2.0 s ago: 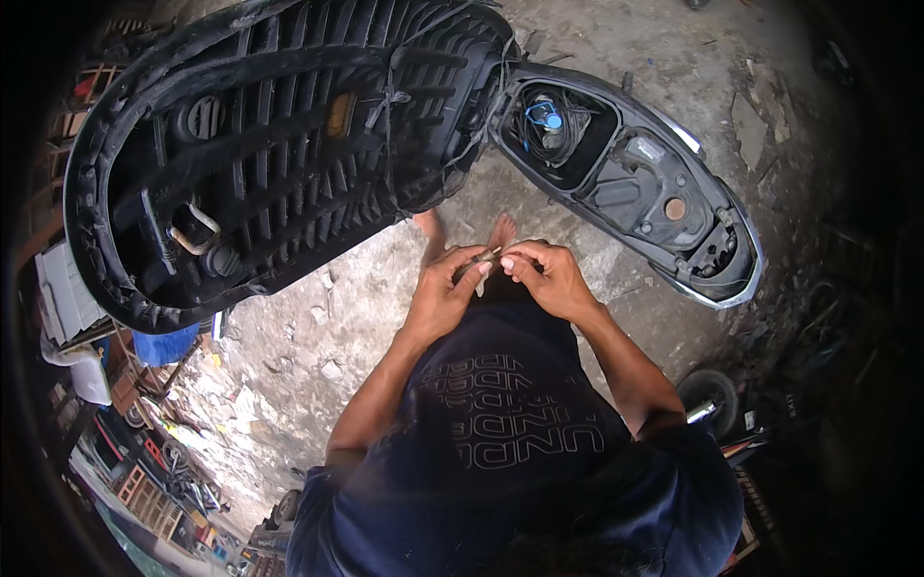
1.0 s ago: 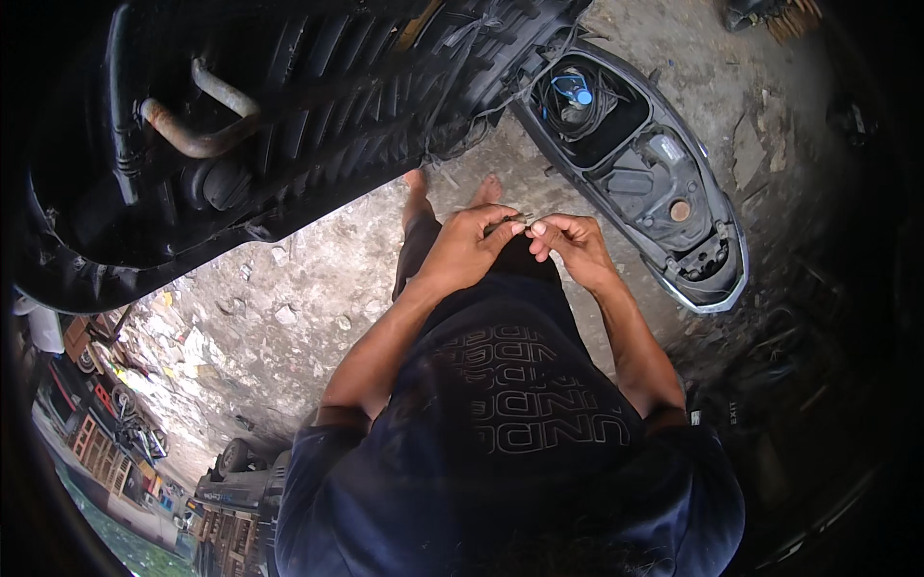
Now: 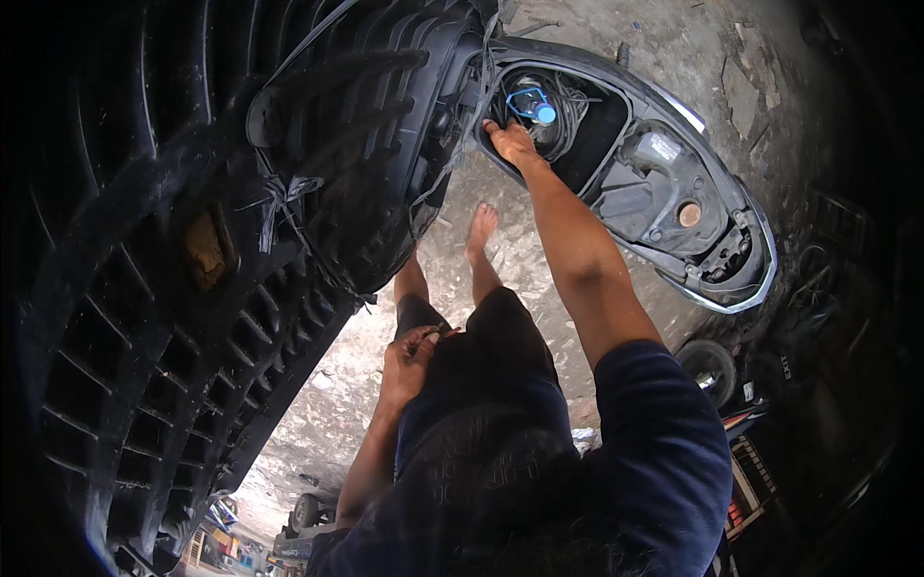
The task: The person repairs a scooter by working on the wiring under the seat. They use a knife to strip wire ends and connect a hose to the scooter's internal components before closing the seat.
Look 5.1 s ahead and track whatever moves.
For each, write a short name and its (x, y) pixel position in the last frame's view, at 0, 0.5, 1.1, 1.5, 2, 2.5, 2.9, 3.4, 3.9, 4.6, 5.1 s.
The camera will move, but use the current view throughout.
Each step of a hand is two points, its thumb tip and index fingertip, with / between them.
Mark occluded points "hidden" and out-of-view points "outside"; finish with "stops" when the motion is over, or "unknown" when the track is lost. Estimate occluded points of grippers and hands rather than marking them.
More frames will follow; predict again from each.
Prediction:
short hose with red-handled brass valve: (439, 333) (445, 327) (461, 319) (476, 299) (449, 227) (484, 115) (447, 196) (469, 275) (464, 318) (457, 371) (446, 376)
coiled black cable: (556, 115) (555, 114) (562, 125) (606, 165) (657, 208) (686, 280) (687, 281) (675, 255) (608, 227) (521, 251) (498, 263)
plastic bottle with blue cap and handle: (533, 105) (533, 105) (541, 128) (521, 126) (525, 126) (539, 129) (539, 129) (539, 129) (539, 129) (524, 122) (542, 93)
crumpled grey rag: hidden hidden (558, 108) (558, 108) (558, 108) (562, 110) (558, 124) (569, 231) (594, 237) (520, 271) (507, 279)
black and blue utility knife: hidden hidden hidden (619, 194) (679, 239) (733, 309) (724, 309) (717, 282) (571, 250) hidden hidden
left hand: (435, 335)/(438, 331) (440, 330)/(442, 326) (455, 319)/(458, 316) (477, 302)/(477, 294) (545, 175)/(515, 166) (565, 117)/(543, 107) (540, 134)/(519, 146) (561, 256)/(547, 263) (552, 258)/(552, 250) (510, 297)/(504, 275) (499, 307)/(493, 289)
right hand: (489, 119)/(512, 124) (490, 127)/(501, 126) (533, 174)/(550, 166) (601, 231)/(619, 217) (664, 259)/(679, 260) (712, 314)/(693, 326) (704, 316)/(683, 331) (699, 294)/(665, 300) (564, 282)/(574, 263) (523, 150)/(544, 140) (556, 93)/(560, 108)

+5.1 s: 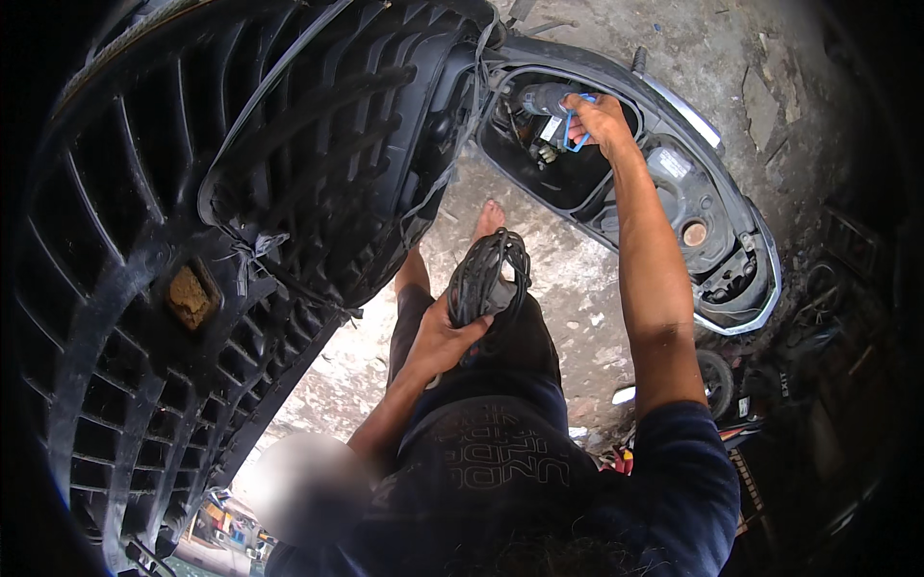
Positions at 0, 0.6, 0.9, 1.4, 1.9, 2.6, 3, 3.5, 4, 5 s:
short hose with red-handled brass valve: (433, 384) hidden hidden hidden hidden hidden (538, 149) (486, 206) (483, 231) (588, 239)
coiled black cable: (488, 280) (481, 287) (482, 290) (488, 290) (494, 284) (544, 138) (554, 135) (566, 128) (558, 120) (644, 214)
plastic bottle with blue cap and handle: (549, 101) (568, 103) (562, 107) (534, 101) stops
crumpled grey rag: (500, 293) (495, 300) (495, 302) (500, 303) (504, 295) (537, 131) (540, 130) (528, 133) (528, 133) (586, 188)
left hand: (490, 319)/(486, 301) (484, 327)/(480, 306) (484, 330)/(480, 309) (488, 329)/(484, 309) (494, 328)/(488, 306) (558, 146)/(526, 145) (529, 134)/(537, 141) (486, 169)/(500, 157) (489, 197)/(501, 184) (599, 218)/(586, 225)
right hand: (565, 100)/(569, 115) (560, 91)/(565, 106) (552, 91)/(559, 100) (570, 111)/(563, 106) (569, 167)/(562, 164) (589, 203)/(583, 193) (544, 189)/(565, 172) (550, 156)/(564, 153) (540, 146)/(554, 152) (632, 269)/(634, 258)

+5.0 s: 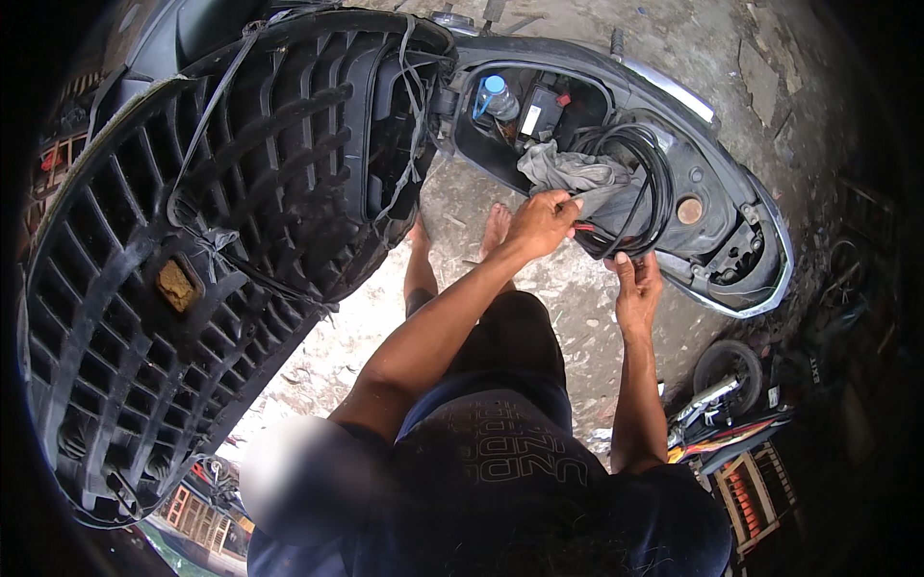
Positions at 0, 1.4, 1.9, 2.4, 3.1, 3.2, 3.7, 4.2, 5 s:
short hose with red-handled brass valve: (573, 226) (489, 282) (490, 168) (447, 208) (514, 130) (515, 128) (510, 129) (554, 148) (479, 325)
coiled black cable: (624, 192) (614, 213) (544, 125) (542, 113) (527, 119) (527, 116) (524, 118) (555, 122) (581, 174)
crumpled grey rag: (573, 177) (562, 196) (519, 123) stops
black and blue utility knife: hidden hidden (547, 184) (537, 188) (531, 161) (532, 159) (540, 156) (583, 199) (534, 287)
left hand: (580, 203)/(571, 212) (599, 243)/(589, 252) (503, 154)/(489, 145) (564, 150)/(524, 129) (523, 129)/(504, 131) (520, 128)/(502, 132) (514, 128)/(495, 133) (559, 149)/(539, 152) (537, 258)/(532, 272)
right hand: (621, 252)/(623, 241) (605, 282)/(610, 268) (531, 215)/(564, 180) (532, 200)/(552, 166) (524, 175)/(529, 169) (526, 175)/(528, 168) (526, 167)/(528, 177) (579, 230)/(587, 209) (529, 292)/(521, 281)

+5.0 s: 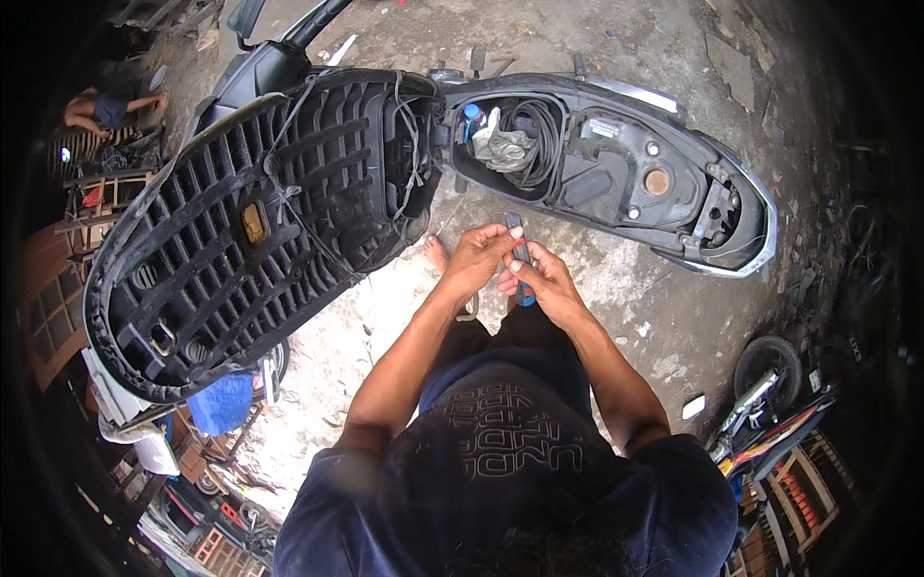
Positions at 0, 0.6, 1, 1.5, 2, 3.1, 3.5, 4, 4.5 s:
short hose with red-handled brass valve: (478, 291) (467, 271) (468, 248) (476, 233) (473, 234) (416, 216) (438, 243) (451, 246) (425, 220)
black and blue utility knife: (521, 258) (515, 232) (530, 234) (563, 204) (546, 186) (558, 189) (505, 192) (513, 182) (518, 197)
left hand: (515, 228)/(517, 245) (468, 247)/(486, 249) (465, 263)/(473, 238) (462, 252)/(478, 233) (459, 252)/(473, 243) (408, 237)/(425, 221) (449, 258)/(438, 230) (460, 271)/(449, 239) (407, 241)/(438, 214)
right hand: (517, 261)/(511, 256) (492, 251)/(487, 247) (500, 245)/(494, 236) (525, 213)/(521, 207) (522, 208)/(513, 194) (551, 245)/(541, 213) (469, 238)/(480, 231) (476, 238)/(474, 227) (545, 248)/(514, 233)

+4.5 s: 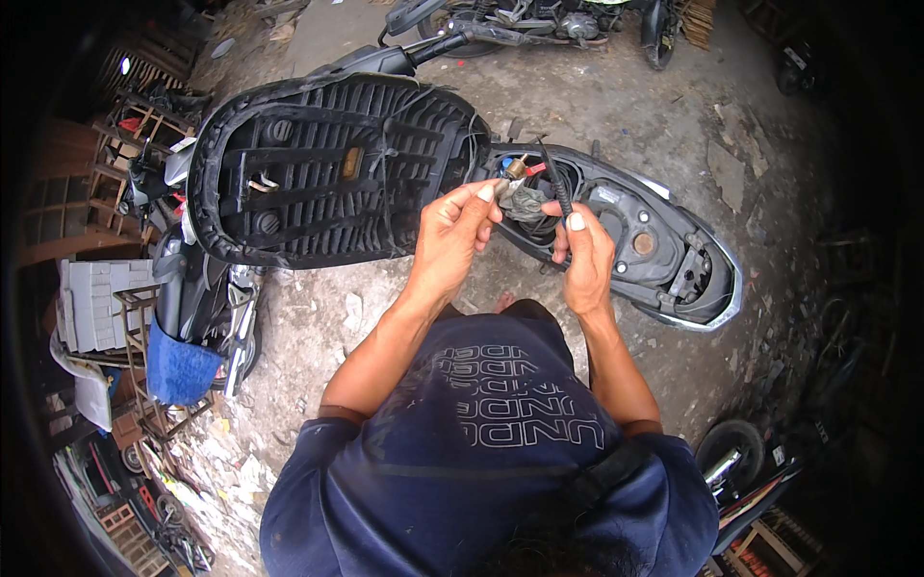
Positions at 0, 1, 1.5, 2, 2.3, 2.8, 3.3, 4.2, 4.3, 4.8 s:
short hose with red-handled brass valve: (501, 185) (494, 184) (500, 182) (500, 185) (503, 184) (509, 188) (518, 200) (525, 216) stops
black and blue utility knife: (559, 189) (541, 221) (546, 222) (543, 221) (566, 215) (581, 170) (587, 144) (567, 158) (565, 158) (555, 158)
left hand: (489, 191)/(506, 188) (500, 203)/(496, 180) (501, 207)/(495, 180) (503, 207)/(497, 184) (506, 202)/(500, 176) (503, 203)/(514, 187) (500, 207)/(522, 204) (518, 219)/(529, 230) (515, 217)/(530, 232) (513, 216)/(522, 221)
right hand: (573, 218)/(550, 214) (554, 242)/(559, 227) (552, 247)/(566, 231) (550, 244)/(559, 231) (565, 246)/(559, 243) (557, 195)/(552, 195) (592, 177)/(563, 173) (540, 193)/(539, 198) (541, 194)/(540, 199) (532, 198)/(532, 199)

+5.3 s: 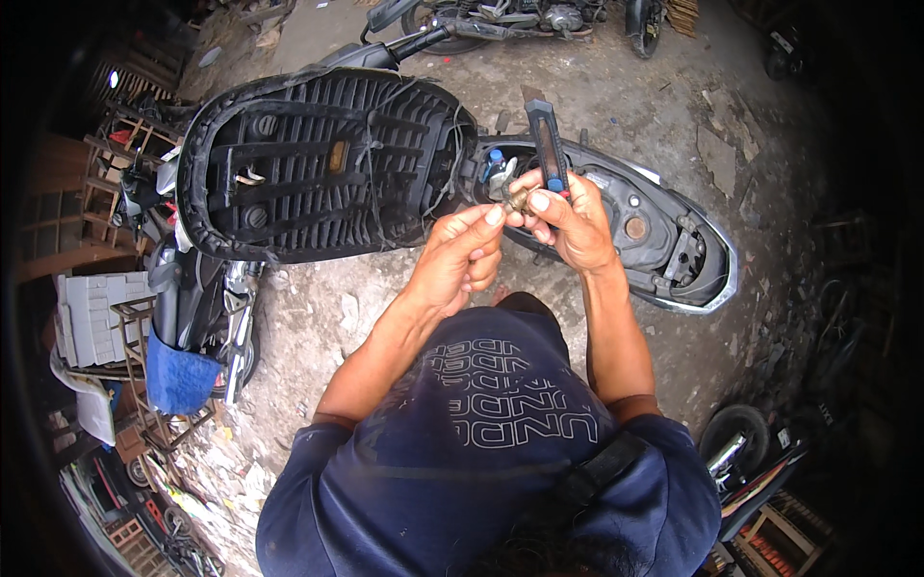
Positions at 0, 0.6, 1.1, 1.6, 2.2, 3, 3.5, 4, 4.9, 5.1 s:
short hose with red-handled brass valve: (511, 206) (440, 222) (485, 219) (488, 229) (490, 273) (486, 305) (484, 318) (490, 365) (501, 337) (504, 346)
left hand: (491, 209)/(515, 224) (441, 198)/(459, 204) (477, 221)/(485, 222) (478, 230)/(489, 246) (489, 282)/(493, 270) (473, 308)/(490, 323) (481, 335)/(486, 313) (478, 375)/(492, 361) (493, 352)/(496, 331) (497, 352)/(504, 343)
right hand: (534, 191)/(518, 185) (536, 196)/(544, 202) (495, 224)/(485, 219) (511, 238)/(499, 213) (512, 269)/(518, 288) (523, 311)/(506, 290) (506, 329)/(515, 340) (524, 380)/(516, 351) (520, 345)/(523, 352) (526, 357)/(519, 330)

